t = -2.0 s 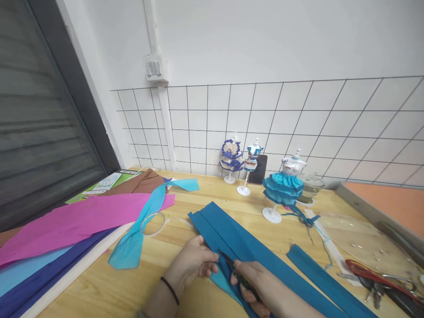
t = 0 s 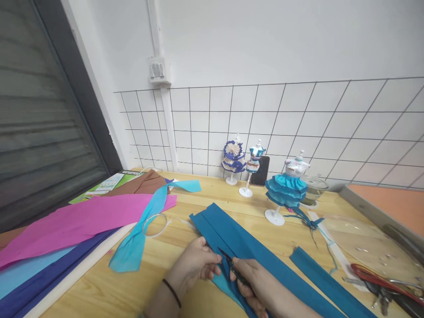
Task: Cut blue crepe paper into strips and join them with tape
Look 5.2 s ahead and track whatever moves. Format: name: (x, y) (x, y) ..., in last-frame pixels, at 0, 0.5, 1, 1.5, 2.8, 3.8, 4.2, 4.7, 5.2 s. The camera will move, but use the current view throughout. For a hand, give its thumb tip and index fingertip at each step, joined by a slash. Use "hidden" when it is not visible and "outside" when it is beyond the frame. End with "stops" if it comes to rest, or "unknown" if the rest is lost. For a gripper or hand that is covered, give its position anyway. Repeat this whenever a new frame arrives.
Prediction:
black and yellow scissors: (235, 269) (233, 265) (233, 264) (232, 264) (227, 256) (224, 254) (222, 250) (219, 248) (218, 249)
narrow dark blue crepe paper strip: hidden hidden hidden hidden (232, 291) (229, 290) (225, 289) stops
left hand: (227, 259)/(219, 248) (227, 257)/(219, 248) (226, 257)/(220, 248) (220, 241)/(212, 244) (220, 247)/(212, 240) (212, 237)/(206, 236) (212, 240)/(207, 234) stops
right hand: (232, 255)/(232, 278) (232, 251)/(228, 271) (232, 252)/(229, 271) (232, 253)/(230, 271) (224, 246)/(223, 265) (222, 243)/(221, 260) (219, 241)/(218, 259) stops

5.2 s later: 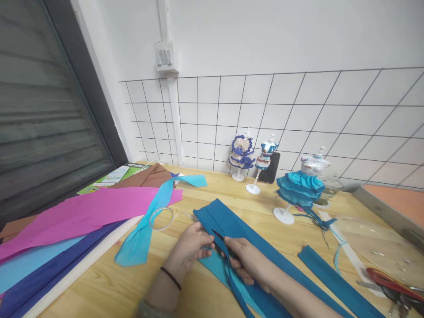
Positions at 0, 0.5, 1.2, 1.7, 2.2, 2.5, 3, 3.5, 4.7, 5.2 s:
black and yellow scissors: (227, 246) (227, 246) (224, 243) (223, 241) (221, 239) (221, 239) (220, 238) (216, 235) (211, 228) (211, 229)
wide dark blue crepe paper sheet: (267, 251) (267, 251) (266, 249) (265, 249) (264, 249) (263, 248) (263, 248) (260, 247) (251, 237) (251, 238)
narrow dark blue crepe paper strip: (234, 285) (232, 284) (234, 282) (235, 281) (236, 282) (238, 281) (239, 280) (238, 277) (231, 260) (232, 261)
left hand: (220, 237)/(213, 231) (215, 230)/(208, 227) (218, 237)/(209, 228) (217, 235)/(208, 229) (217, 236)/(209, 229) (215, 234)/(208, 229) (208, 226)/(200, 230) (208, 226)/(202, 232) stops
right hand: (225, 236)/(225, 255) (226, 237)/(224, 256) (223, 234)/(222, 254) (222, 234)/(221, 253) (219, 231)/(218, 251) (218, 232)/(219, 252) (219, 232)/(219, 252) (215, 227)/(213, 248) (210, 222)/(211, 245) (211, 223)/(210, 243)

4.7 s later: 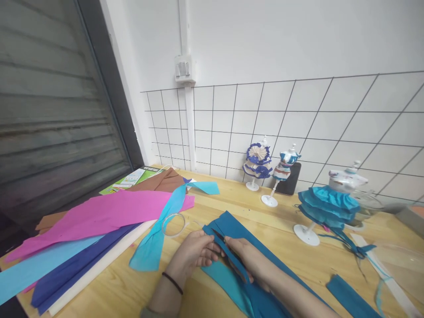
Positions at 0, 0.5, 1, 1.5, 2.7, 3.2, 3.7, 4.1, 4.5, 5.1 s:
black and yellow scissors: (225, 241) (225, 243) (223, 240) (222, 240) (239, 241) (304, 254) (309, 257) stops
wide dark blue crepe paper sheet: (270, 257) (270, 258) (269, 257) (268, 257) (267, 288) (267, 288) outside outside (203, 182) (168, 249)
narrow dark blue crepe paper strip: (247, 281) (248, 282) (251, 281) (251, 280) (247, 290) outside outside outside outside outside
left hand: (220, 235)/(214, 241) (219, 236)/(214, 242) (220, 236)/(215, 245) (215, 230)/(210, 238) (213, 231)/(208, 235) (211, 229)/(210, 223) (190, 218)/(192, 212) (185, 225)/(185, 212) (222, 314)/(235, 293) (266, 306)/(259, 297)
right hand: (224, 235)/(225, 260) (224, 236)/(224, 257) (221, 234)/(222, 254) (222, 233)/(220, 253) (235, 226)/(231, 245) (307, 263)/(302, 249) outside (293, 244)/(284, 241) (186, 150)/(184, 140) (262, 294)/(261, 293)

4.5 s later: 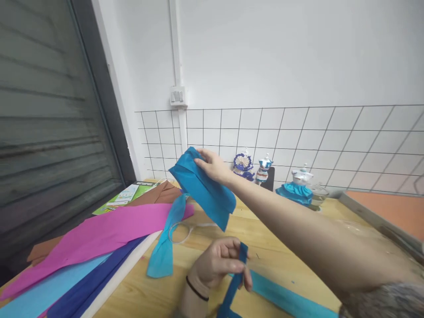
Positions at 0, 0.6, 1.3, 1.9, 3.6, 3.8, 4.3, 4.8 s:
wide dark blue crepe paper sheet: (205, 188) (180, 253) (180, 253) (180, 253) (183, 293) (191, 275) stops
narrow dark blue crepe paper strip: (232, 290) (257, 295) (332, 316) outside outside stops
thin white tape roll: (180, 232) (180, 232) (180, 232) (180, 232) (180, 232) (180, 232) (184, 220) (266, 242)
left hand: (241, 266)/(245, 258) (266, 259)/(260, 260) (349, 290)/(339, 292) outside (175, 254)/(168, 264) (183, 244)/(181, 246) (189, 229)/(188, 234) (261, 266)/(264, 267)
right hand: (194, 162)/(190, 154) (262, 254)/(261, 256) (348, 246)/(353, 255) outside unknown

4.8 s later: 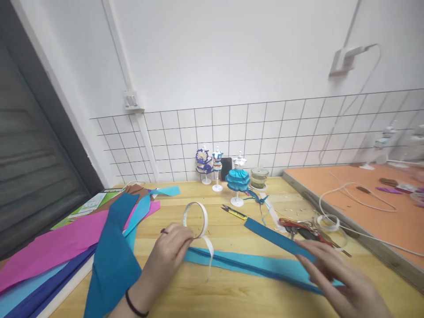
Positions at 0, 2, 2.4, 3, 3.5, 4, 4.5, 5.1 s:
narrow dark blue crepe paper strip: (255, 269) (218, 279) (224, 269) stops
thin white tape roll: (195, 220) (228, 224) (228, 225) (231, 219) (232, 227) (236, 226) (236, 231) (234, 232)
straight light blue crepe paper strip: (268, 265) (265, 282) (259, 281) (289, 274) stops
left hand: (187, 238)/(192, 238) (157, 288)/(172, 283) (183, 259)/(181, 258) (229, 247)/(224, 239) (221, 246)/(227, 251) (224, 259)/(229, 260) (229, 254)/(227, 256) (225, 264)/(227, 256)
right hand: (311, 272)/(302, 252) (274, 294)/(268, 283) (229, 232)/(230, 238) (239, 238)/(230, 242) (238, 246)/(231, 250) (239, 246)/(236, 249) (239, 252)/(235, 252) (239, 251)/(235, 256)

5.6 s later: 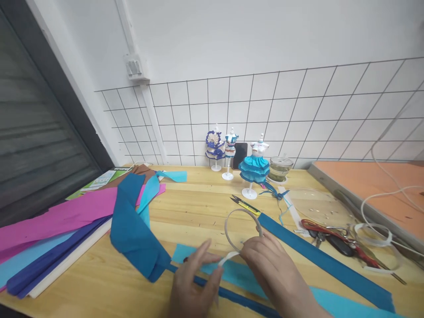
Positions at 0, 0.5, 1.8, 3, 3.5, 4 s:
wide dark blue crepe paper sheet: (134, 231) (134, 231) (84, 227) (101, 204) stops
thin white tape roll: (243, 231) (243, 230) (234, 236) (325, 247) outside (320, 286)
straight light blue crepe paper strip: (255, 281) (255, 281) (255, 281) (253, 297) (242, 311) (252, 289)
left hand: (212, 266)/(207, 240) (179, 247)/(180, 250) (70, 229)/(86, 220) (173, 243)/(170, 245) (176, 247)/(180, 242) (173, 248)/(178, 233)
right hand: (250, 261)/(240, 261) (248, 252)/(242, 241) (239, 257)/(230, 241) (327, 269)/(323, 249) outside outside/(317, 278)

